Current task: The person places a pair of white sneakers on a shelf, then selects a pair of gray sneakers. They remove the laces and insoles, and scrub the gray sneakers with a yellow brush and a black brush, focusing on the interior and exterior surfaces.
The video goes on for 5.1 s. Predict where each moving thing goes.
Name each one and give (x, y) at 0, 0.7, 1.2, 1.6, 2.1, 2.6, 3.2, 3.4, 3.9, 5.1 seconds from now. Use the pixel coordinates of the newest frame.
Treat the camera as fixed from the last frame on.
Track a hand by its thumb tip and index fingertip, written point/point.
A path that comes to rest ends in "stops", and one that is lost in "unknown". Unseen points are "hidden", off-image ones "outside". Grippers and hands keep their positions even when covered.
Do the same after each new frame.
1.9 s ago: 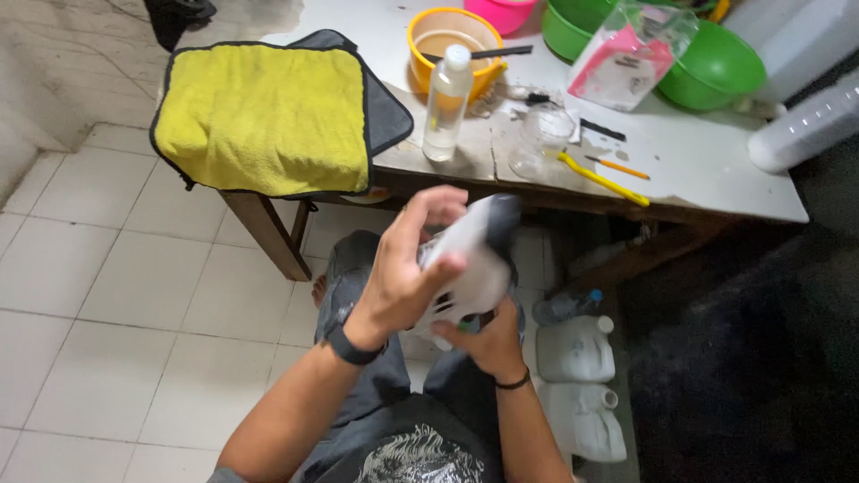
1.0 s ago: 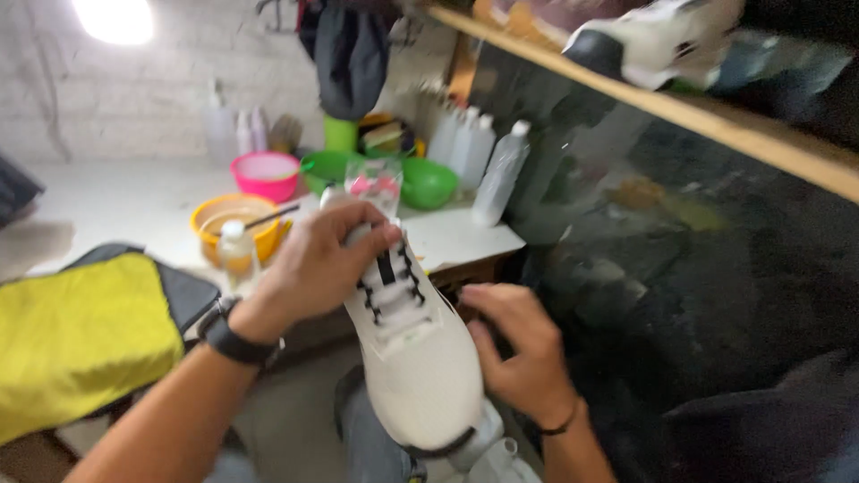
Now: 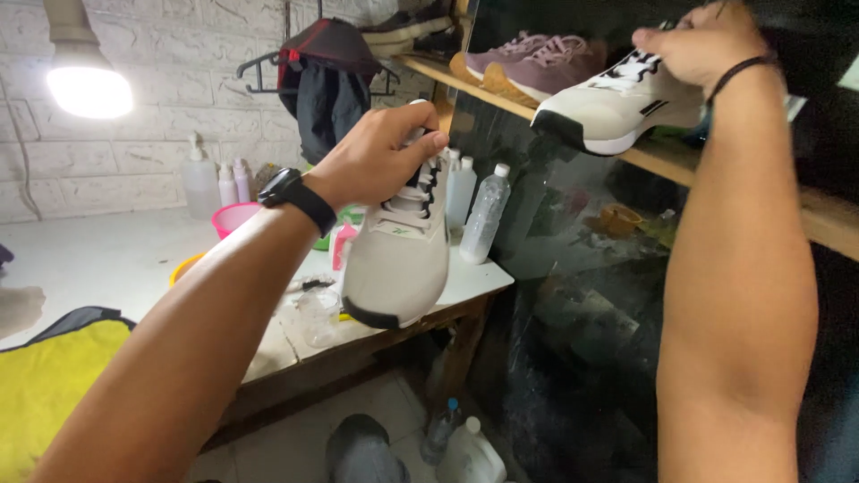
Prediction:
white sneaker with black toe: (400, 235) outside outside outside (91, 400) (77, 396) (240, 357) (334, 202) outside outside
white sneaker with black toe: (620, 105) (306, 451) outside outside outside outside outside (76, 238) outside outside
left hand: (445, 136)/(424, 149) (71, 296)/(52, 317) outside (6, 252)/(1, 265) (42, 321)/(28, 303) outside outside outside outside outside
right hand: (631, 36)/(675, 58) (290, 352)/(293, 315) outside (81, 251)/(31, 234) (100, 356)/(94, 331) (81, 345)/(64, 325) (190, 196)/(196, 169) (308, 52)/(317, 26) outside outside

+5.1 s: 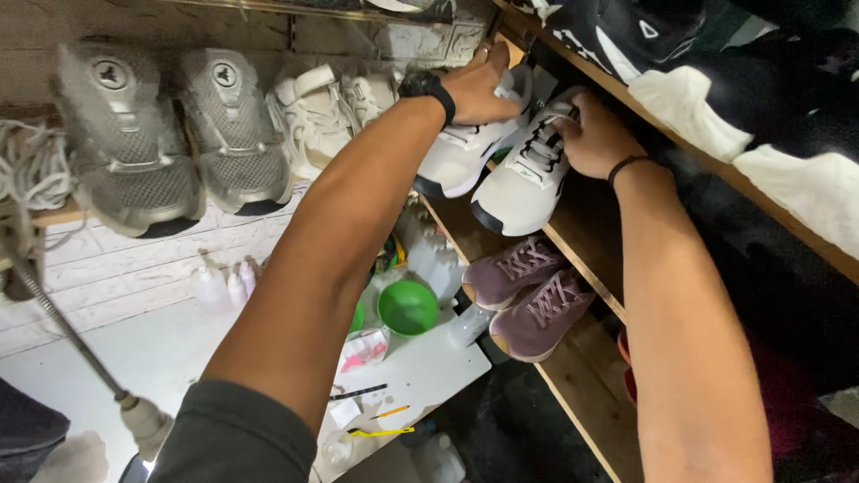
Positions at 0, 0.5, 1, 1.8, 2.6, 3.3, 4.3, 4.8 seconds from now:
white sneaker with black toe: (530, 174) (517, 148) (512, 133) (512, 151) (507, 160) stops
white sneaker with black toe: (463, 148) (485, 108) (496, 101) hidden hidden (460, 112) stops
pair of purple sneakers: (530, 295) (530, 295) (530, 295) (530, 295) (527, 304) (451, 338) (589, 215) (583, 219)
left hand: (521, 110)/(507, 40) (541, 93)/(538, 25) (543, 89)/(538, 49) (517, 127)/(514, 114) (509, 308)/(503, 265) (445, 379)/(404, 309) (565, 267)/(512, 189) (538, 280)/(496, 201)
right hand: (561, 118)/(564, 111) (558, 112)/(566, 109) (548, 101)/(544, 107) (545, 159)/(566, 149) (513, 273)/(551, 260) (412, 295)/(466, 282) (566, 151)/(603, 149) (589, 143)/(662, 140)

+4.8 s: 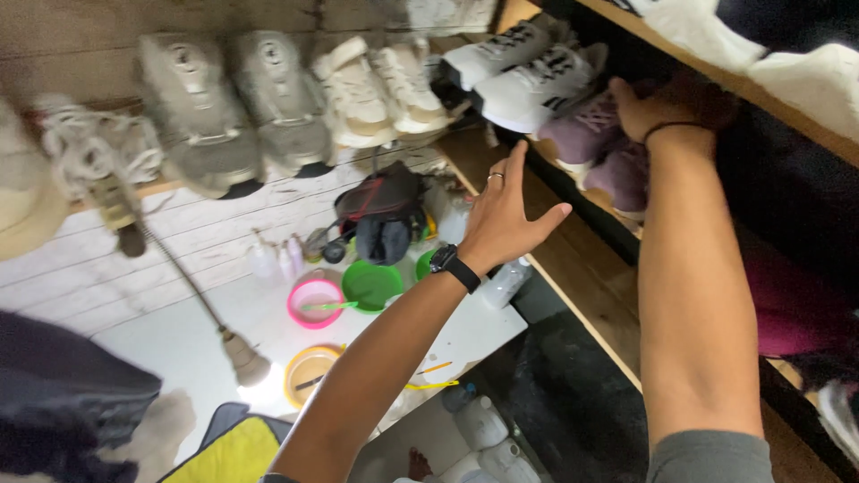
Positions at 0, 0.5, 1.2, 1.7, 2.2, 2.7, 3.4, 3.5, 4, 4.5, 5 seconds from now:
pair of purple sneakers: (607, 150) (577, 162) stops
left hand: (567, 205)/(524, 141) (347, 234)/(349, 231) (268, 258)/(263, 239) (257, 246)/(260, 229) (299, 221)/(258, 183) (59, 266)/outside (61, 295)/outside (59, 293)/outside (58, 291)/outside outside outside
right hand: (610, 80)/(683, 70) (319, 184)/(340, 165) (119, 59)/(160, 53) (160, 53)/(186, 38) (252, 50)/(249, 47) outside outside outside outside outside outside

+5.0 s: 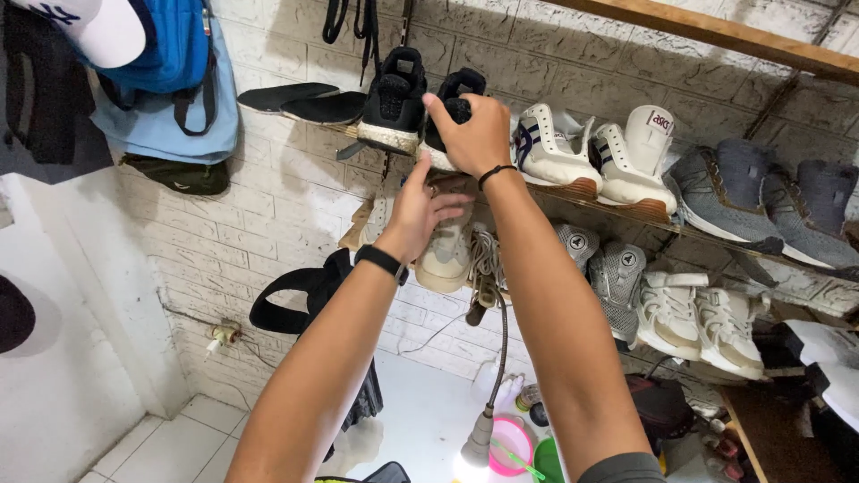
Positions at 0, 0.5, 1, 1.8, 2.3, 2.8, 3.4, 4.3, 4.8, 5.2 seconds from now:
left hand: (424, 151)/(427, 163) (435, 141)/(441, 166) (523, 191)/(529, 196) (665, 256)/(662, 266) (683, 261)/(679, 270) (637, 364)/(652, 321) (640, 354)/(643, 311) (444, 258)/(441, 191) (434, 441)/(428, 364) (484, 469)/(475, 394)
right hand: (426, 93)/(472, 130) (442, 114)/(466, 111) (577, 193)/(570, 176) (726, 250)/(731, 226) (745, 251)/(753, 233) (672, 339)/(702, 314) (665, 330)/(695, 308) (470, 244)/(498, 195) (478, 458)/(487, 393) outside/(476, 422)

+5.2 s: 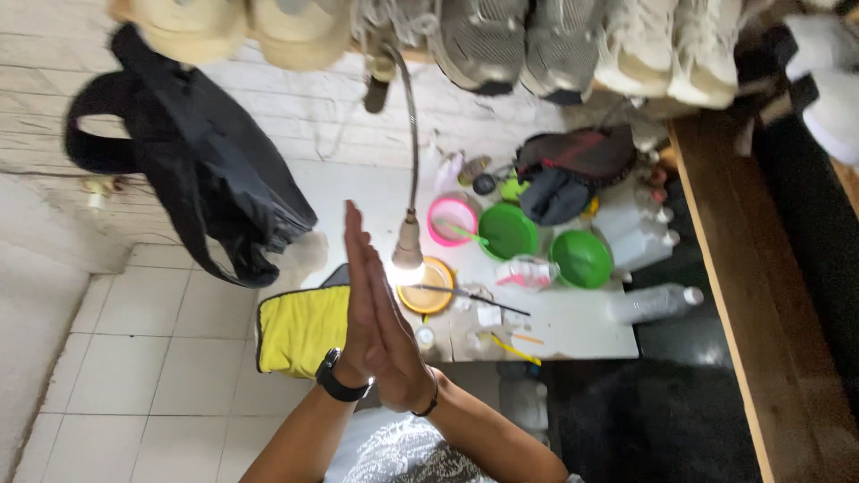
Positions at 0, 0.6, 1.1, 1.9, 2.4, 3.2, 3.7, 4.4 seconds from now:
left hand: (384, 309)/(371, 213) (392, 343)/(367, 234) (344, 368)/(345, 254) (173, 324)/(173, 231) (177, 312)/(247, 270) (134, 20)/outside outside outside
right hand: (372, 352)/(367, 257) (390, 346)/(378, 258) (342, 365)/(311, 284) (234, 341)/(207, 286) outside outside outside unknown

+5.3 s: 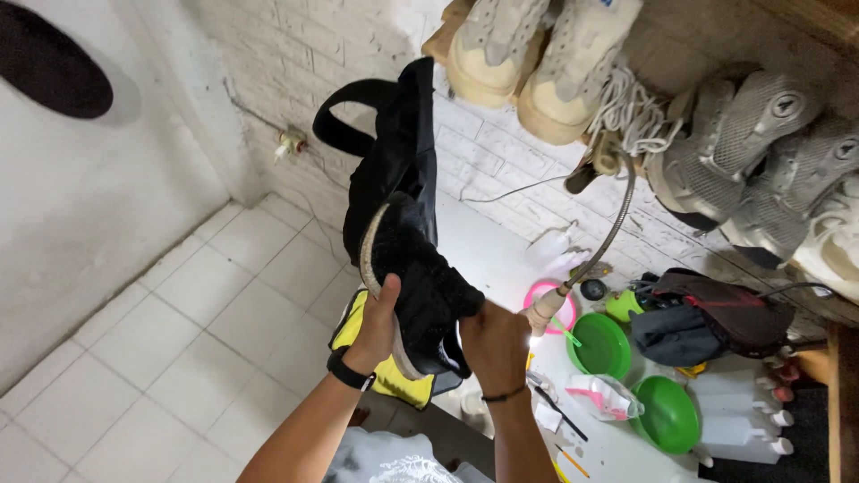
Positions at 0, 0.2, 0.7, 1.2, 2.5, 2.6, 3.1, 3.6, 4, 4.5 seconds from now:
black sneaker with white sole: (419, 288) (433, 302) (453, 334) (442, 338) (428, 277) (447, 269) outside outside outside outside
left hand: (391, 276)/(403, 254) (378, 277)/(422, 267) (418, 301)/(436, 292) (419, 306)/(448, 287) (381, 229)/(433, 223) (397, 211)/(457, 211) outside outside (611, 59)/(611, 18) (671, 233)/(733, 182)
right hand: (470, 311)/(473, 331) (449, 349)/(439, 360) (435, 404)/(440, 414) (427, 413)/(432, 420) (414, 390)/(440, 377) (403, 392)/(458, 363) (617, 79)/outside outside (630, 69)/(701, 14) (729, 253)/(802, 227)

